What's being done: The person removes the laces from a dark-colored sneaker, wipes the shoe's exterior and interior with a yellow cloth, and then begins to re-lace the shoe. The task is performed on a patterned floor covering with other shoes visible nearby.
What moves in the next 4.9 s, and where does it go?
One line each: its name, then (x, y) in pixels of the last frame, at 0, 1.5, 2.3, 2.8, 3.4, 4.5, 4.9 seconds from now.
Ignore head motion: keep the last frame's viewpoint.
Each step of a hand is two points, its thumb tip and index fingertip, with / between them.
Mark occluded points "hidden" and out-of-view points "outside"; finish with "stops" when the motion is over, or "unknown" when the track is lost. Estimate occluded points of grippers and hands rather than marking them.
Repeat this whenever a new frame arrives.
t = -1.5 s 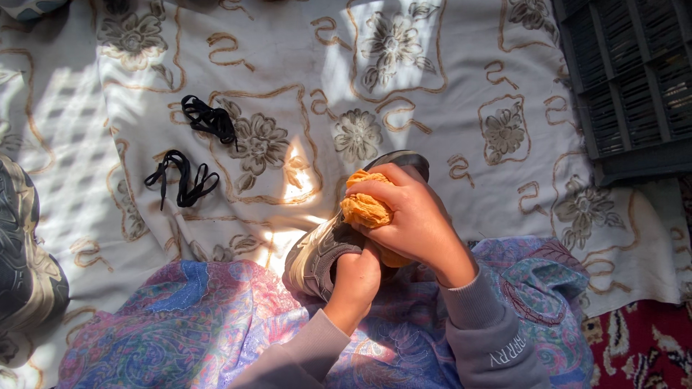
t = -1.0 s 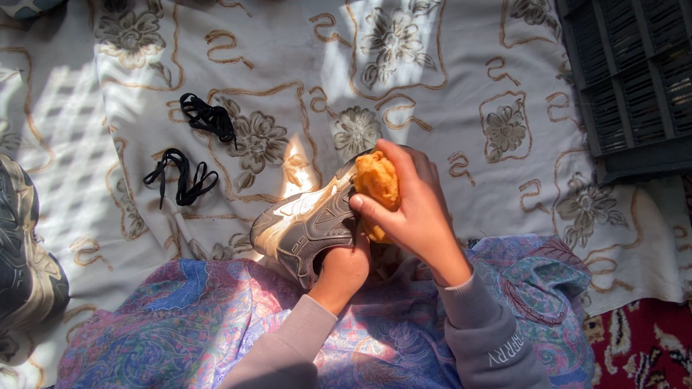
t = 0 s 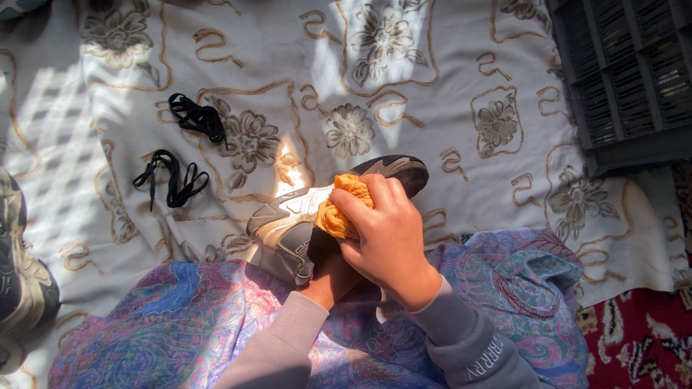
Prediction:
dark sneaker with beige sole: (316, 214) (326, 197) (325, 194) (310, 198) (302, 207) (303, 216) (289, 214)
yellow cloth: (344, 207) (406, 164) (377, 178) (372, 163) (353, 181) (366, 169) (323, 182)
left hand: (375, 243)/(371, 216) (309, 194)/(338, 181) (307, 197)/(340, 186) (280, 201)/(319, 185) (329, 228)/(329, 211) (311, 222)/(316, 220) (292, 210)/(301, 202)
right hand: (351, 234)/(337, 195) (400, 165)/(422, 134) (377, 191)/(384, 153) (335, 196)/(385, 139) (347, 203)/(352, 167) (364, 171)/(367, 140) (332, 207)/(320, 173)

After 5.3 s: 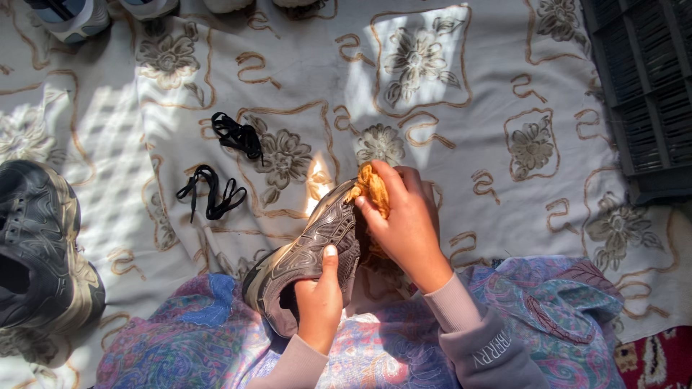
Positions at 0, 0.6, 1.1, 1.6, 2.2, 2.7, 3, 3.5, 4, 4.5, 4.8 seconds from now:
dark sneaker with beige sole: (319, 243) (328, 254) (325, 258) (329, 258) (324, 254) (327, 254) (326, 252) (323, 246) (321, 246) (327, 234) (316, 229)
yellow cloth: (372, 192) (414, 201) (398, 211) (411, 208) (384, 230) (410, 208) (392, 212) (406, 233) (393, 209) (420, 199) (382, 208)
left hand: (329, 252)/(328, 242) (349, 267)/(345, 250) (354, 268)/(345, 252) (360, 268)/(352, 252) (352, 259)/(347, 245) (355, 259)/(345, 243) (355, 258)/(345, 242) (348, 253)/(340, 237) (348, 250)/(340, 236) (341, 240)/(341, 229) (326, 228)/(327, 216)
right hand: (363, 201)/(372, 163) (408, 189)/(418, 172) (387, 225)/(397, 181) (410, 215)/(413, 188) (390, 251)/(374, 223) (409, 217)/(406, 182) (397, 229)/(382, 197) (397, 240)/(394, 220) (395, 228)/(387, 202) (412, 198)/(424, 177) (374, 236)/(372, 218)

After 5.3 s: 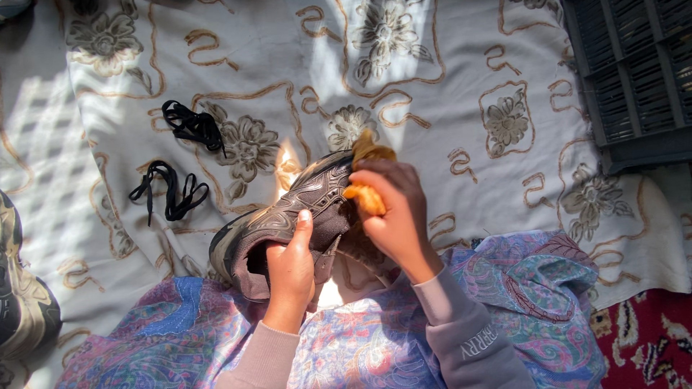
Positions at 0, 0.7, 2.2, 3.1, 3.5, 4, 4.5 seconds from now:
dark sneaker with beige sole: (294, 214) (298, 204) (282, 198) (286, 184) (284, 185) (286, 191) (287, 190)
yellow cloth: (368, 184) (361, 177) (322, 193) (294, 262) (308, 231) (311, 240) (303, 236)
left hand: (302, 215)/(303, 204) (278, 221)/(277, 195) (289, 204)/(303, 197) (267, 194)/(300, 200) (277, 200)/(307, 198) stops
right hand: (359, 202)/(354, 176) (347, 207)/(358, 154) (322, 219)/(317, 168) (293, 274)/(280, 243) (317, 228)/(302, 197) (307, 240)/(307, 217) (308, 245)/(307, 213)

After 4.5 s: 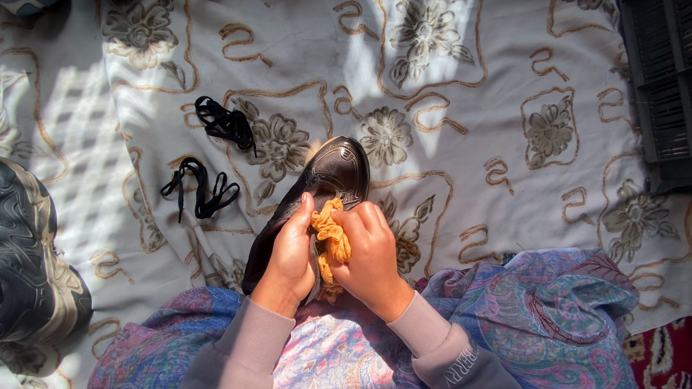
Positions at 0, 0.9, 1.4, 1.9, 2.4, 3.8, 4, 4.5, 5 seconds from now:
dark sneaker with beige sole: (316, 189) (323, 202) (321, 204) (310, 200) (308, 202) (299, 175) (298, 168) (295, 178) (293, 151)
yellow cloth: (331, 236) (363, 220) (334, 274) (354, 242) (341, 297) (305, 244) (292, 246) (337, 203) (311, 191)
left hand: (305, 198)/(338, 201) (308, 194)/(339, 193) (291, 188)/(330, 187) (284, 187)/(324, 188) (280, 187)/(318, 183) (278, 191)/(289, 175) (273, 177)/(286, 169) (278, 192)/(296, 198) (288, 174)/(311, 184)
right hand: (334, 244)/(336, 214) (367, 184)/(375, 167) (334, 269)/(332, 248) (340, 232)/(342, 214) (335, 295)/(324, 268) (314, 282)/(298, 230) (297, 284)/(282, 242) (329, 225)/(334, 178) (308, 224)/(311, 182)

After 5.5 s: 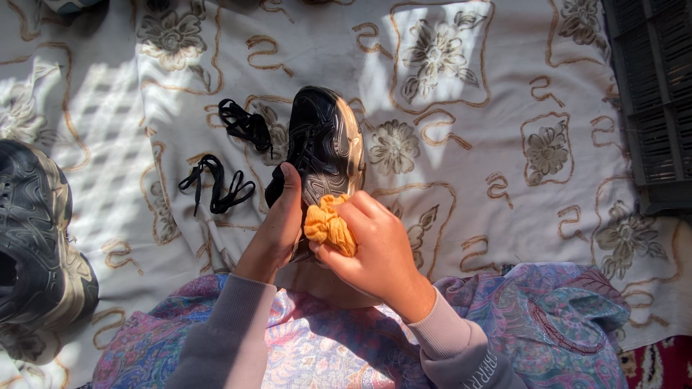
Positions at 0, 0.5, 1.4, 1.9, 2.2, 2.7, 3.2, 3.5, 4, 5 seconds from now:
dark sneaker with beige sole: (322, 164) (300, 162) (335, 148) (342, 148) (336, 149) (330, 146) (320, 133) (314, 138) (323, 135) (291, 179)
yellow cloth: (329, 225) (316, 147) (389, 199) (392, 219) (395, 200) (388, 202) (389, 194) (380, 194) (385, 208) (375, 205)
black shoelace: (245, 125) (245, 125) (245, 125) (245, 125) (245, 125) (245, 125) (245, 125) (245, 125) (245, 125) (236, 224)
left hand: (283, 166)/(333, 173) (312, 178)/(347, 180) (363, 222)/(358, 198) (332, 226)/(343, 202) (346, 230)/(357, 205) (341, 221)/(353, 200) (348, 210)/(359, 183) (342, 209)/(356, 183) (328, 193)/(339, 173) (363, 187)/(355, 186)
right hand: (315, 248)/(329, 214) (313, 164)/(331, 144) (377, 193)/(386, 187) (401, 202)/(398, 197) (390, 191)/(397, 177) (378, 205)/(392, 192) (381, 188)/(396, 178) (366, 202)/(379, 188) (384, 203)/(388, 187) (362, 212)/(371, 197)

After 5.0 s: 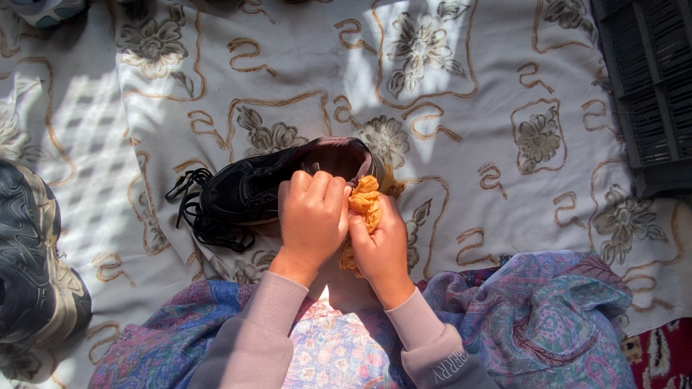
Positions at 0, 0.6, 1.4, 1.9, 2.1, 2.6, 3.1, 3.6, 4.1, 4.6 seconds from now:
dark sneaker with beige sole: (279, 184) (314, 179) (321, 171) (319, 171) (322, 166) (325, 176) (315, 180) (322, 170) (322, 175) (316, 176)
yellow cloth: (365, 205) (387, 190) (343, 214) (352, 174) (343, 190) (314, 243) (358, 180) (325, 203) (331, 243) (379, 170)
left hand: (351, 188)/(343, 187) (351, 192)/(345, 185) (328, 176)/(343, 183) (328, 177)/(346, 181) (323, 179)/(343, 179) (315, 177)/(332, 180) (321, 184)/(341, 188) (289, 154)/(348, 170) (283, 152)/(345, 171) (334, 193)/(347, 174)
right hand: (354, 213)/(361, 197) (389, 183)/(388, 172) (336, 230)/(346, 204) (343, 199)/(362, 172) (331, 226)/(344, 189) (307, 275)/(310, 246) (350, 201)/(369, 165) (322, 242)/(325, 203) (327, 255)/(328, 227) (380, 159)/(386, 137)

